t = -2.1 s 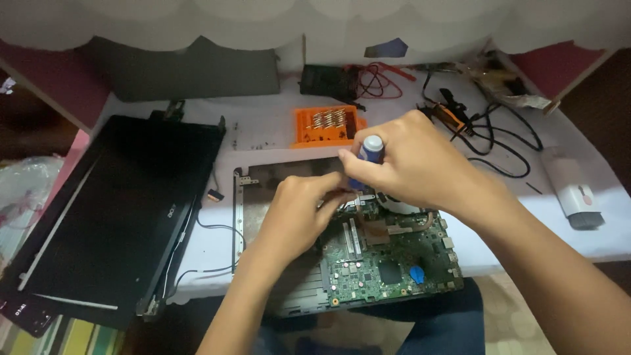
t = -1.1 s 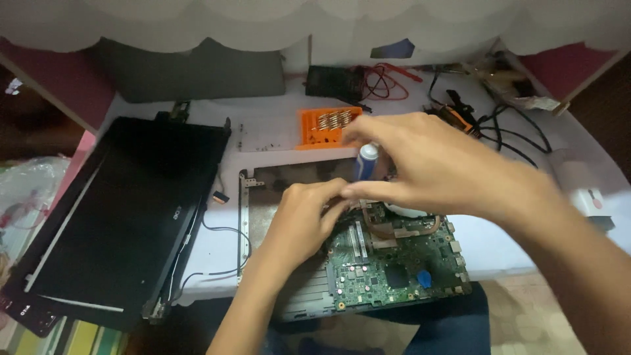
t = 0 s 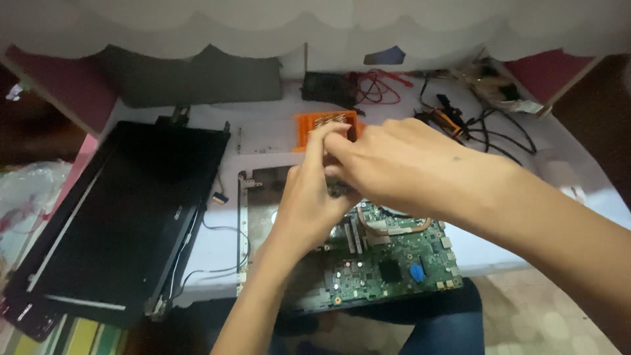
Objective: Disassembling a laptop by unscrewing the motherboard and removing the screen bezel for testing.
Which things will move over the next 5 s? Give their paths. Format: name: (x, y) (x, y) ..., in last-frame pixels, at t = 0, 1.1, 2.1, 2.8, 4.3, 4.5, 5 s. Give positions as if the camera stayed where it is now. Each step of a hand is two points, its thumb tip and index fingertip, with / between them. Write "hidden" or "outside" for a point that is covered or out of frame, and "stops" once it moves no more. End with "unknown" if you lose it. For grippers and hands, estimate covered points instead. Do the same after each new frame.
blue-handled screwdriver: hidden (359, 174) (351, 173) (350, 175) (454, 167) (425, 134) (383, 110)
left hand: (366, 193)/(349, 128) (364, 197)/(352, 146) (357, 194)/(348, 150) (360, 193)/(347, 164) (368, 219)/(375, 195) (339, 186)/(332, 196) (291, 128)/(299, 109)
right hand: (351, 169)/(351, 154) (365, 178)/(375, 175) (372, 174)/(363, 170) (350, 188)/(355, 169) (475, 158)/(466, 156) (439, 128)/(435, 131) (395, 103)/(396, 103)

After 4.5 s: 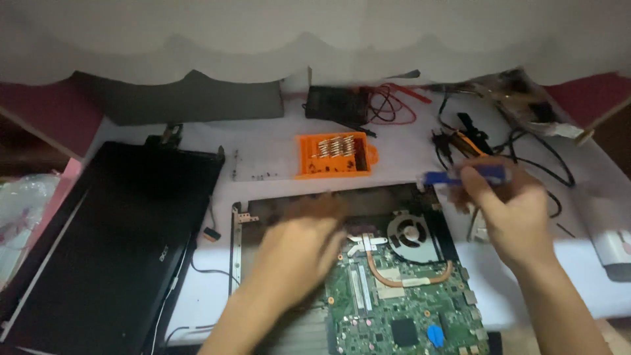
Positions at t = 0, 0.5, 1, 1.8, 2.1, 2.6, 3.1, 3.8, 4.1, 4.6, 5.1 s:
blue-handled screwdriver: (446, 177) (395, 144) (374, 156) (367, 161) (366, 159) (371, 156) (393, 151) (445, 182) (466, 238) (442, 245) (439, 245)
left hand: (343, 235)/(334, 244) (289, 162)/(299, 139) (286, 167)/(297, 145) (285, 164)/(301, 149) (285, 167)/(301, 150) (314, 164)/(304, 157) (315, 159)/(322, 154) (368, 218)/(366, 192) (449, 279)/(444, 253) (420, 265)/(424, 248) (416, 265)/(411, 254)
right hand: (464, 174)/(458, 174) (411, 139)/(411, 137) (386, 155)/(386, 148) (379, 163)/(378, 153) (382, 159)/(380, 149) (390, 157)/(387, 148) (410, 142)/(402, 139) (465, 172)/(465, 165) (453, 241)/(466, 234) (430, 249)/(441, 237) (425, 254)/(439, 239)

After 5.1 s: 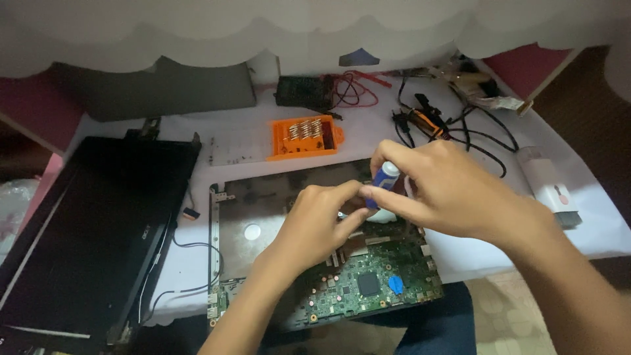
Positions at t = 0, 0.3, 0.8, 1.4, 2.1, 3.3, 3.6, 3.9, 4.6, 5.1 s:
blue-handled screwdriver: (380, 187) (374, 189) (376, 188) (373, 194) (366, 190) (371, 195) (370, 191) (371, 199) (371, 194) (403, 174)
left hand: (368, 212)/(364, 205) (383, 221)/(380, 197) (382, 213)/(368, 152) (376, 216)/(372, 160) (387, 216)/(374, 167) (378, 215)/(365, 182) (380, 213)/(374, 182) (381, 211)/(372, 190) (369, 227)/(383, 189) (288, 207)/(287, 172)
right hand: (368, 195)/(381, 183) (375, 203)/(392, 184) (357, 221)/(388, 183) (380, 202)/(371, 192) (359, 199)/(391, 180) (377, 199)/(382, 184) (358, 202)/(385, 181) (379, 213)/(377, 193) (357, 200)/(406, 198) (420, 178)/(412, 170)

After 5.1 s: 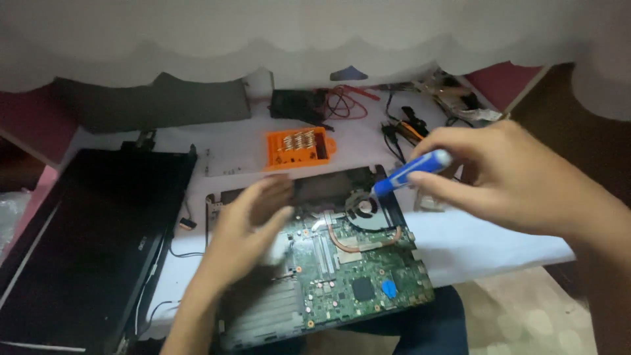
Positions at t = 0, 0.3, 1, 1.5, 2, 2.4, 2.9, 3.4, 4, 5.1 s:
blue-handled screwdriver: (397, 179) (385, 142) (320, 134) (325, 130) (328, 124) (335, 122) (334, 123) (397, 138) (450, 196) (444, 195)
left hand: (290, 212)/(288, 179) (254, 179)/(260, 160) (253, 156)/(260, 142) (254, 155)/(259, 142) (282, 153)/(279, 144) (277, 142)/(280, 140) (276, 142)/(281, 136) (338, 173)/(340, 166) (430, 218)/(430, 206) (447, 232)/(434, 184)
right hand: (413, 182)/(406, 176) (403, 137)/(398, 129) (327, 136)/(329, 128) (333, 131)/(335, 121) (340, 122)/(340, 115) (353, 118)/(351, 112) (352, 119)/(348, 110) (407, 134)/(412, 120) (440, 203)/(445, 195) (421, 208)/(463, 202)

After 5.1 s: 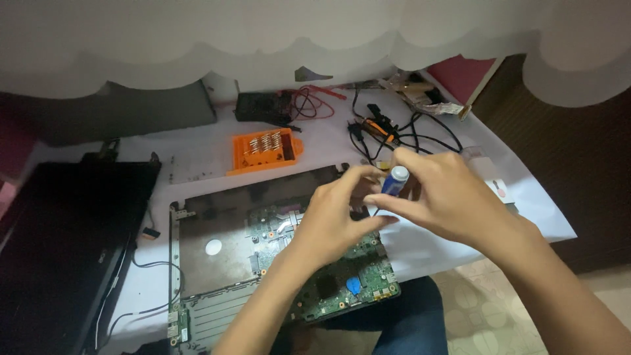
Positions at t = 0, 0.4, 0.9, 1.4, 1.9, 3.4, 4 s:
blue-handled screwdriver: (390, 187) (378, 182) (378, 194) (386, 194) (377, 193) (381, 200) (440, 191)
left hand: (394, 224)/(382, 177) (393, 210)/(381, 153) (381, 212)/(385, 156) (383, 218)/(387, 161) (370, 220)/(380, 165) (293, 197)/(291, 178) (317, 237)/(308, 205)
right hand: (369, 202)/(409, 193) (368, 200)/(387, 175) (392, 200)/(392, 191) (387, 211)/(379, 190) (391, 200)/(385, 193) (377, 212)/(394, 199) (430, 154)/(421, 166)

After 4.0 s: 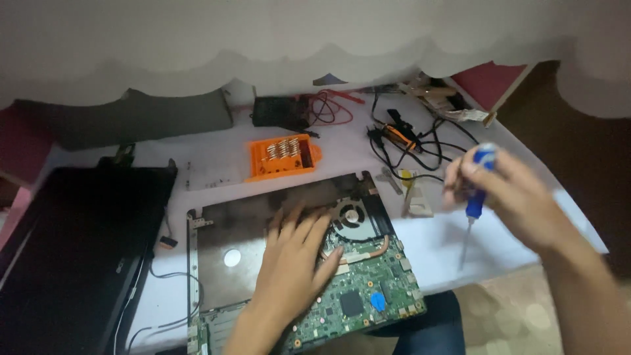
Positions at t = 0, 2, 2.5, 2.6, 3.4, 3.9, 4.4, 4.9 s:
blue-handled screwdriver: (475, 205) (401, 201) (412, 153) (375, 143) (310, 143) (308, 136) (312, 132) (313, 132)
left hand: (342, 249)/(332, 214) (345, 245)/(336, 238) (318, 241)/(319, 225) (283, 215)/(287, 203) (233, 155)/(240, 151) (259, 162)/(256, 148) (257, 149)/(256, 144) (259, 155)/(258, 149)
right hand: (465, 166)/(454, 178) (376, 236)/(383, 196) (411, 123)/(398, 138) (386, 101)/(376, 129) (313, 134)/(309, 139) (318, 122)/(310, 132) (327, 116)/(317, 126) (324, 116)/(315, 126)

